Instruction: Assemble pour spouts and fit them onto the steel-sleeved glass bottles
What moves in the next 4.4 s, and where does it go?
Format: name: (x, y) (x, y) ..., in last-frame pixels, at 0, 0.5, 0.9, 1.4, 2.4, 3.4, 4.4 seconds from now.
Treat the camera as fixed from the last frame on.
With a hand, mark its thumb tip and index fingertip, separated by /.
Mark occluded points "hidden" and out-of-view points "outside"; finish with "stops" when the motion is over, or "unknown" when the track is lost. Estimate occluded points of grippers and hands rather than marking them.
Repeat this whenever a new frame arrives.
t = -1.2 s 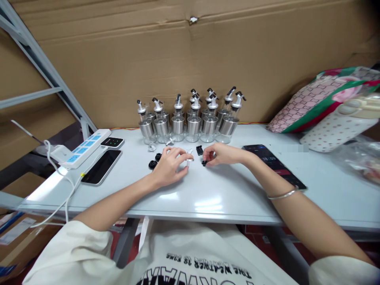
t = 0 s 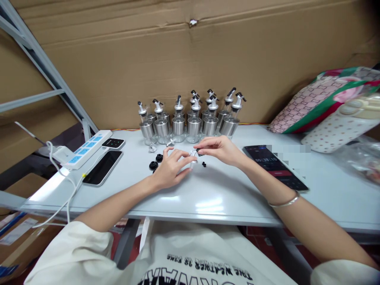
silver pour spout body: (194, 154) (193, 153) (194, 154) (196, 151) (200, 145) (193, 153) (192, 160)
black round stopper: (159, 158) (159, 158) (159, 158) (160, 157) (161, 156) (186, 161) (185, 169)
small black spout tip: (197, 150) hidden hidden hidden (204, 139) (201, 148) hidden
left hand: (190, 168)/(196, 161) (187, 164)/(195, 157) (188, 165)/(198, 157) (180, 156)/(187, 145) (169, 157)/(161, 154) (190, 167)/(183, 163) (192, 182)/(191, 164)
right hand: (197, 153)/(192, 150) (198, 146)/(191, 148) (197, 147)/(192, 151) (201, 140)/(196, 146) (203, 133)/(202, 142) (202, 141)/(197, 145) (196, 153)/(191, 156)

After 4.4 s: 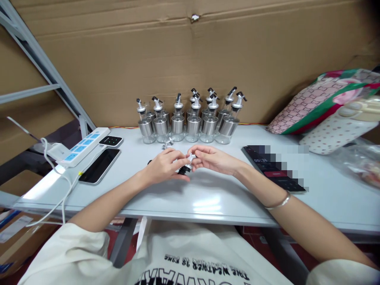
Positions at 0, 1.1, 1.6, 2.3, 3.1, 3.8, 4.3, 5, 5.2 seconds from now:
silver pour spout body: (191, 159) (190, 153) (188, 154) (185, 154) (183, 155) hidden hidden hidden hidden
black round stopper: (183, 169) (184, 155) (184, 154) (190, 154) (189, 154) (184, 153) (186, 154) (186, 159) (186, 160)
left hand: (190, 181)/(190, 163) (186, 162)/(183, 151) (188, 162)/(183, 153) (183, 157)/(187, 151) (185, 155)/(180, 163) (186, 156)/(186, 149) (186, 159)/(184, 146) (187, 162)/(185, 157) (188, 165)/(183, 158)
right hand: (195, 153)/(189, 155) (190, 150)/(188, 150) (186, 160)/(187, 155) (192, 160)/(186, 149) (190, 155)/(188, 152) (188, 157)/(186, 152) (189, 159)/(187, 151) (188, 165)/(186, 156) (190, 165)/(185, 157)

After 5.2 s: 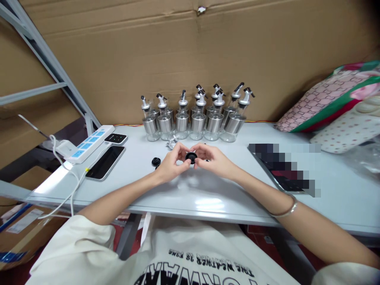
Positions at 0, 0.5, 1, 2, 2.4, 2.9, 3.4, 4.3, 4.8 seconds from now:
silver pour spout body: hidden hidden hidden (189, 149) (192, 152) (195, 155) (193, 156) (193, 151) (191, 148)
black spout lever cap: hidden hidden hidden hidden (207, 147) (209, 150) (204, 141) (195, 144) (196, 148)
left hand: (193, 162)/(188, 156) (191, 166)/(187, 158) (190, 170)/(186, 161) (191, 159)/(194, 148) (193, 163)/(199, 157) (194, 166)/(199, 160) (190, 166)/(197, 160) (193, 163)/(197, 154) (190, 159)/(194, 151)
right hand: (195, 163)/(189, 155) (195, 166)/(190, 161) (195, 168)/(194, 165) (197, 150)/(197, 144) (211, 149)/(207, 151) (212, 152)/(215, 154) (207, 144)/(207, 147) (200, 148)/(199, 148) (204, 146)/(200, 148)

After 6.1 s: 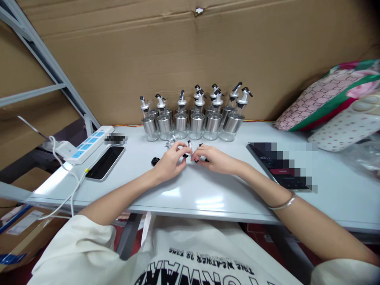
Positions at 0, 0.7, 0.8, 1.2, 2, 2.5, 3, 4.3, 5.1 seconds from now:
silver pour spout body: (188, 150) (186, 153) (186, 153) (187, 152) (184, 156) (184, 157) (185, 154) (189, 155) (189, 155)
black round stopper: (185, 155) (181, 155) (181, 155) (181, 155) (179, 159) (178, 160) (179, 157) (182, 159) (183, 159)
small black spout tip: (189, 142) (193, 146) (193, 147) (193, 146) (192, 151) (191, 152) (190, 150) (194, 148) (194, 149)
black spout lever cap: (196, 146) (195, 148) (195, 153) (193, 152) (193, 159) (192, 156) (191, 154) (196, 156) (193, 157)
left hand: (184, 159)/(192, 155) (191, 157)/(189, 155) (190, 156)/(189, 155) (188, 154)/(188, 156) (190, 159)/(188, 159) (191, 160)/(186, 159) (191, 159)/(187, 153) (194, 164)/(190, 156) (192, 162)/(193, 155)
right hand: (199, 161)/(193, 164) (201, 154)/(202, 150) (200, 158)/(200, 152) (198, 154)/(200, 148) (194, 155)/(196, 151) (192, 156)/(195, 154) (192, 155)/(196, 150) (196, 150)/(193, 147) (195, 151)/(195, 147)

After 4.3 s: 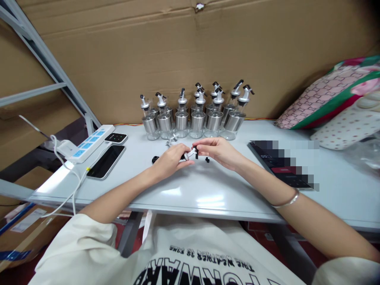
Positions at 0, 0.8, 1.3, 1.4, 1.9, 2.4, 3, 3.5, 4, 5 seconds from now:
right hand: (196, 148)/(194, 145) (196, 150)/(195, 146) (195, 149)/(197, 147) (195, 150)/(196, 148) (194, 152)/(196, 149) (194, 153)/(197, 147) (193, 153)/(195, 150) (194, 150)/(200, 150) stops

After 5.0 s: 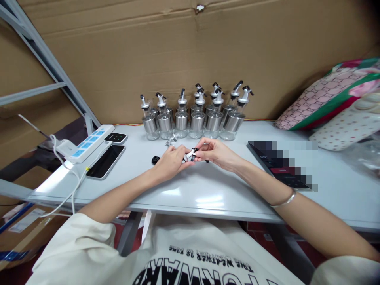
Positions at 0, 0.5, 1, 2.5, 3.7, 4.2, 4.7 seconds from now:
right hand: (195, 154)/(199, 149) (196, 149)/(201, 147) (195, 149)/(199, 149) (197, 161)/(186, 151) (194, 160)/(192, 154) (195, 158)/(190, 151) (195, 158)/(194, 156)

